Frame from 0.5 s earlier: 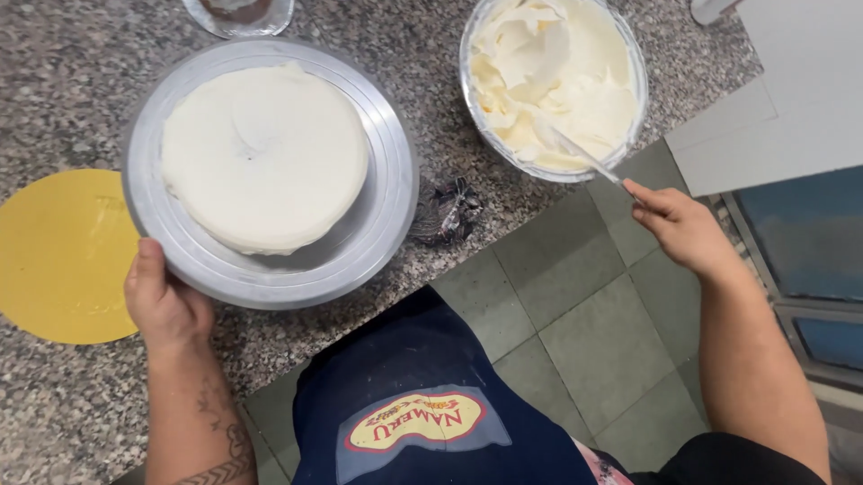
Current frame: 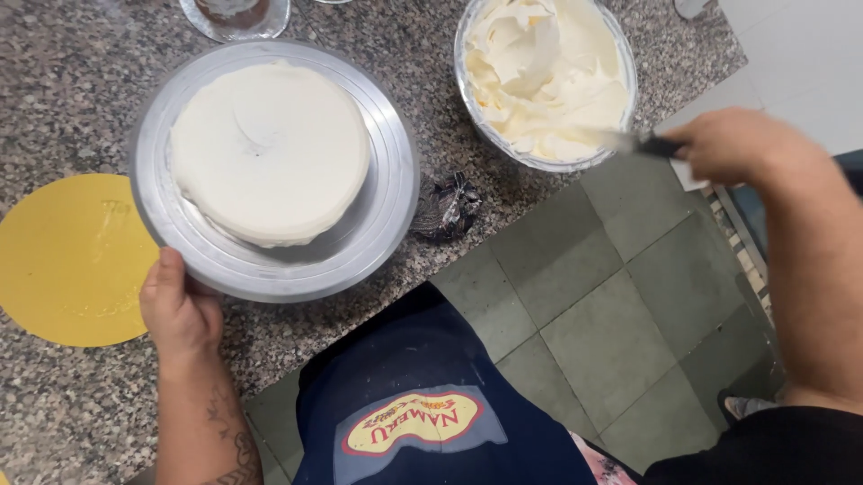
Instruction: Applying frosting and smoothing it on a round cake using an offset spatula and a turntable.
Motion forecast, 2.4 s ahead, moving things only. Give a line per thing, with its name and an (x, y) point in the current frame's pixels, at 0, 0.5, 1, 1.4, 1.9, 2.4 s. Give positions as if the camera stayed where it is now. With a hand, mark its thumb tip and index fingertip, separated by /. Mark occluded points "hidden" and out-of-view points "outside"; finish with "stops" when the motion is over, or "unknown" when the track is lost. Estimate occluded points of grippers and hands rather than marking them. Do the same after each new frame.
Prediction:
offset spatula with black handle: (639, 143) (542, 80) (231, 195) (261, 220) (252, 222) (118, 200)
round metal turntable: (275, 175) (263, 176) (248, 158) (250, 170) (256, 180) (286, 188)
round white frosted cake: (271, 154) (261, 143) (250, 116) (258, 136) (265, 140) (292, 177)
left hand: (158, 254)/(182, 232) (143, 248)/(171, 231) (274, 263)/(282, 250) (252, 265)/(256, 244) (260, 276)/(273, 261) (258, 284)/(267, 273)
right hand: (706, 151)/(665, 133) (605, 85)/(586, 76) (317, 166)/(235, 150) (320, 188)/(278, 158) (341, 190)/(261, 172) (223, 171)/(153, 148)

